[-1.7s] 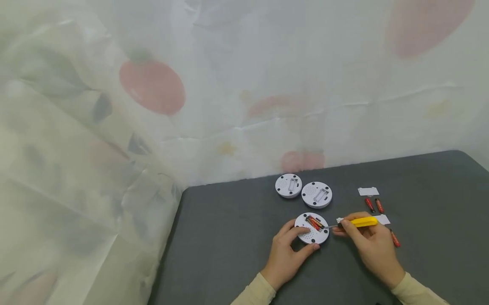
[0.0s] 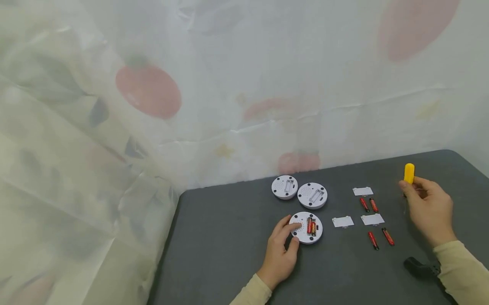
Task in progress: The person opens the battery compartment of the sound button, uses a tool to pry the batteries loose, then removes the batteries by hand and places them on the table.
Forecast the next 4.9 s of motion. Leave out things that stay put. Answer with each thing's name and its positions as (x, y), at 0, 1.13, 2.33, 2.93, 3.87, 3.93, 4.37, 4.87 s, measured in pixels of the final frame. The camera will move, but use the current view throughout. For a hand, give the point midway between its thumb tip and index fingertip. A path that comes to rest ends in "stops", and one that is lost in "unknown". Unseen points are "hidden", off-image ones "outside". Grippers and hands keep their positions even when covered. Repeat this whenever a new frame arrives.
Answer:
yellow-handled screwdriver: (408, 180) (411, 195) (419, 205) stops
red battery: (314, 228) (313, 233) (316, 233) (319, 237) (320, 241) (321, 241) (334, 237) (343, 237)
left hand: (295, 233) (303, 233) (304, 236) (308, 240) stops
right hand: (401, 184) (408, 195) (315, 234) (312, 242) (311, 249) (313, 251) (330, 244) (337, 244)

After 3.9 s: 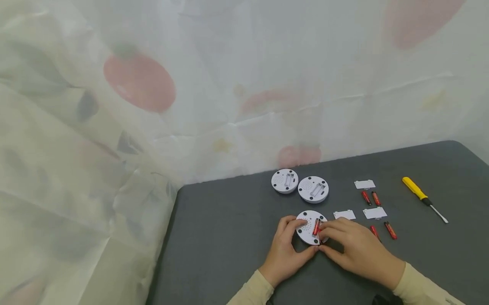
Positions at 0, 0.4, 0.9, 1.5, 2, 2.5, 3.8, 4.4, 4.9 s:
red battery: (322, 237) (336, 233) (345, 233) stops
right hand: (315, 247) (331, 240) (339, 240) (338, 240) (323, 230) (313, 238) (315, 234) (313, 230) (316, 229)

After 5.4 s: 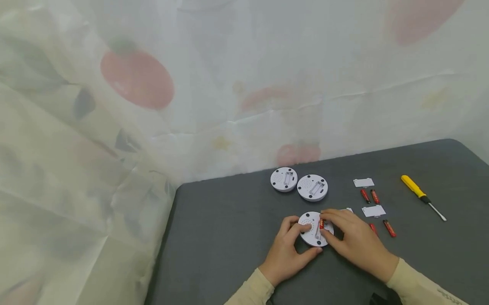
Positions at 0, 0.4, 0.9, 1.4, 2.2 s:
red battery: (322, 225) (332, 223) (345, 226) (357, 230) hidden
right hand: (317, 226) (325, 224) (339, 229) (350, 233) (331, 236)

